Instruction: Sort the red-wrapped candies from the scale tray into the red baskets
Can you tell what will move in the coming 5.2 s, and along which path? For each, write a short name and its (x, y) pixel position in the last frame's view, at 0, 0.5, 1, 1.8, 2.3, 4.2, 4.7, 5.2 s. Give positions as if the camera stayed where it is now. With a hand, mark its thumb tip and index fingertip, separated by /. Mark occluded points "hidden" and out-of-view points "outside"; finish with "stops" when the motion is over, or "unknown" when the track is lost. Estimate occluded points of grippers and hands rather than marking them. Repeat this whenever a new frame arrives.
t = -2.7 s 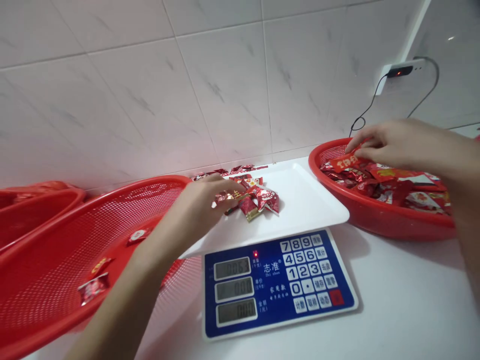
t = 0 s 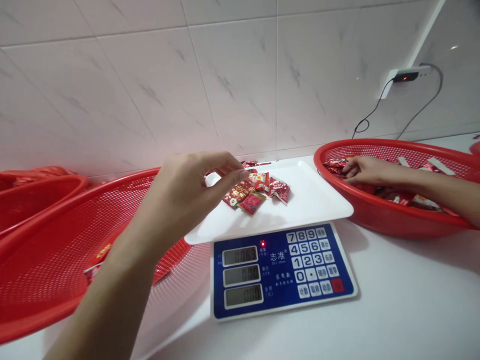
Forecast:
bunch of red-wrapped candies: (255, 190) (255, 190) (255, 190) (255, 190) (255, 190) (255, 190) (267, 188) (240, 152)
long dark red candy with white label: hidden hidden (349, 131) (266, 210) (266, 210) (266, 210) (271, 194) (245, 166)
left hand: (244, 172)/(243, 182) (246, 175)/(245, 185) (242, 170)/(240, 181) (246, 173)/(245, 184) (244, 174)/(243, 185) (289, 198)/(268, 154) (284, 201)/(275, 181) (255, 148)/(241, 142)
right hand: (338, 178)/(339, 173) (339, 186)/(330, 176) (339, 143)/(340, 141) (280, 177)/(276, 177) (280, 178)/(277, 176) (351, 145)/(356, 127) (289, 198)/(277, 191) (291, 194)/(280, 187)

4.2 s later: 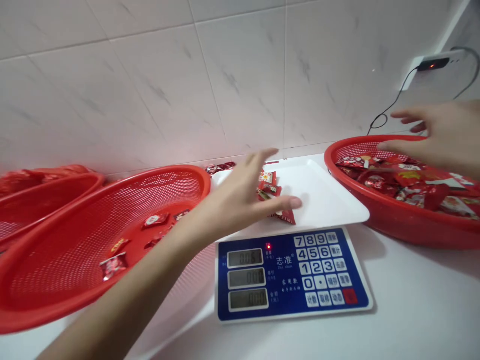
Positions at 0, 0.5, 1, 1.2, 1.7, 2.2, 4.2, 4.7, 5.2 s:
bunch of red-wrapped candies: (269, 189) (274, 188) (246, 151) (239, 173) (256, 185) (221, 145) hidden hidden hidden
long dark red candy with white label: (283, 212) (278, 194) (250, 165) hidden hidden hidden hidden hidden hidden
orange-red pillow candy packet: hidden hidden hidden hidden hidden hidden hidden (399, 82) (274, 171)
red candy with gold print: hidden hidden hidden hidden hidden hidden hidden (443, 58) (292, 160)
dark red candy with white label: hidden hidden hidden hidden hidden hidden hidden (419, 118) (375, 137)
left hand: (299, 200)/(276, 152) (293, 201)/(284, 180) (262, 146)/(249, 140) (247, 170)/(241, 161) (273, 187)/(264, 180) (238, 153)/(227, 145) unknown
right hand: (370, 141)/(376, 121) (298, 199)/(286, 191) (301, 195)/(289, 187) (286, 194)/(273, 180) (273, 212)/(260, 217) (341, 166)/(327, 164) (379, 182)/(366, 171) (387, 97)/(376, 92) (273, 183)/(268, 176)

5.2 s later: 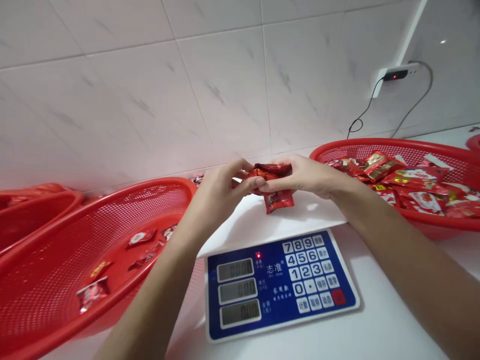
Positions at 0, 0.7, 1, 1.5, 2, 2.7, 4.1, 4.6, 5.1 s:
orange-red pillow candy packet: (257, 182) (254, 198) stops
red and black candy: (279, 200) (265, 201) stops
red candy with gold print: (273, 170) (291, 149) (294, 152) (284, 175) (285, 170) (288, 175) (258, 187) (258, 200) (262, 195)
dark red candy with white label: (345, 146) (296, 172) (304, 172) (297, 189) (297, 185) (299, 188) (294, 187) (297, 191) (292, 184)
left hand: (264, 177)/(257, 181) (245, 200)/(251, 199) (271, 209)/(285, 212) (260, 184)/(270, 177) (253, 177)/(262, 178) (250, 177)/(260, 180) (268, 191)/(261, 195) (265, 201)/(262, 204) (266, 193)/(262, 201)
right hand: (256, 194)/(252, 187) (269, 160)/(284, 167) (277, 159)/(296, 170) (279, 185)/(294, 189) (276, 180)/(295, 187) (278, 185)/(295, 188) (254, 198)/(267, 207) (260, 205)/(275, 215) (266, 196)/(273, 207)

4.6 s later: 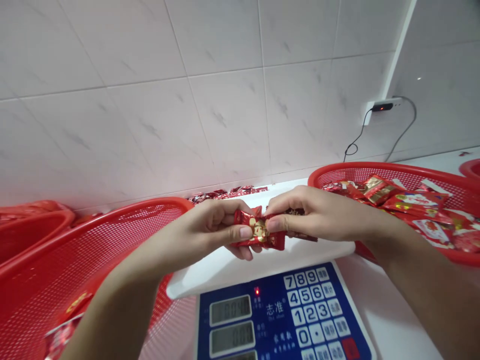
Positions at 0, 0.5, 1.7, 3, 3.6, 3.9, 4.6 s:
red candy with gold print: (259, 230) (263, 222) (262, 202) (257, 200) (223, 199) (233, 215) (229, 215)
dark red candy with white label: (299, 222) (293, 211) (304, 208) (287, 200) (280, 205) (273, 200) (274, 209)
left hand: (266, 232)/(263, 234) (267, 220)/(262, 229) (270, 204)/(267, 206) (270, 205)/(257, 204) (222, 201)/(227, 202) (234, 216)/(239, 226) (260, 201)/(254, 198)
right hand: (261, 236)/(277, 248) (267, 224)/(274, 235) (267, 208)/(277, 219) (252, 211)/(255, 218) (267, 200)/(251, 180) (265, 196)/(253, 174) (259, 191)/(256, 174)

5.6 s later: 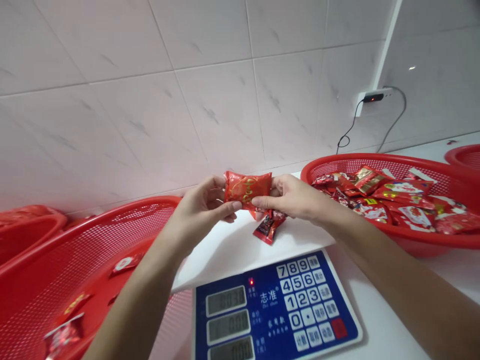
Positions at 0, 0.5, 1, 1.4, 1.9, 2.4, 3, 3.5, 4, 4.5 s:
orange-red pillow candy packet: (248, 188) (245, 212) (242, 223) stops
dark red candy with white label: (275, 193) (276, 194) (249, 190) (246, 190) (245, 181) (251, 195) (252, 200) (251, 201) (246, 206) (244, 211)
left hand: (251, 205)/(238, 193) (241, 209)/(229, 214) (259, 201)/(255, 206) (246, 198)/(244, 204) (240, 186)/(241, 192) (233, 181)/(240, 184) (249, 199)/(250, 200) (245, 197)/(251, 199) (234, 198)/(236, 199) (227, 188)/(229, 192)
right hand: (248, 205)/(247, 204) (266, 186)/(257, 183) (253, 180)/(258, 173) (250, 197)/(251, 194) (252, 166)/(249, 191) (253, 199)/(244, 195) (260, 205)/(243, 197) (263, 207)/(245, 198) (280, 180)/(280, 174) (328, 192)/(325, 192)

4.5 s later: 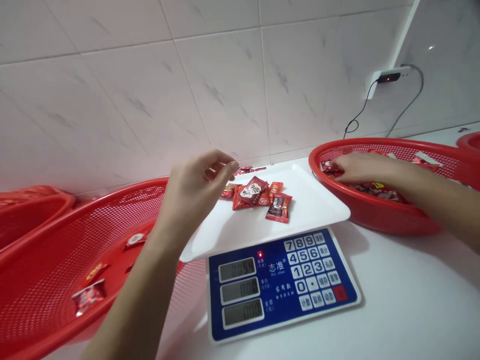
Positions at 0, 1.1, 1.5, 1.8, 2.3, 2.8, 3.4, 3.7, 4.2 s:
red candy with gold emblem: hidden (268, 181) (264, 172) (263, 175) (271, 169) (266, 177) (267, 180) (266, 181) (265, 211)
red and white patterned candy: hidden (308, 206) (301, 194) (303, 197) (310, 195) (305, 199) (304, 199) (303, 200) (310, 183)
left hand: (237, 166)/(238, 171) (261, 180)/(260, 178) (276, 177)/(266, 177) (270, 179)/(266, 180) (247, 166)/(270, 167) (279, 176)/(274, 177) (281, 180)/(278, 180) (280, 180)/(276, 182) (254, 172)/(247, 174)
right hand: (334, 176)/(331, 177) (271, 198)/(272, 199) (264, 175)/(260, 179) (262, 181)/(260, 185) (268, 166)/(286, 190) (264, 176)/(267, 188) (266, 174)/(261, 188) (264, 176)/(268, 192) (287, 152)/(284, 163)

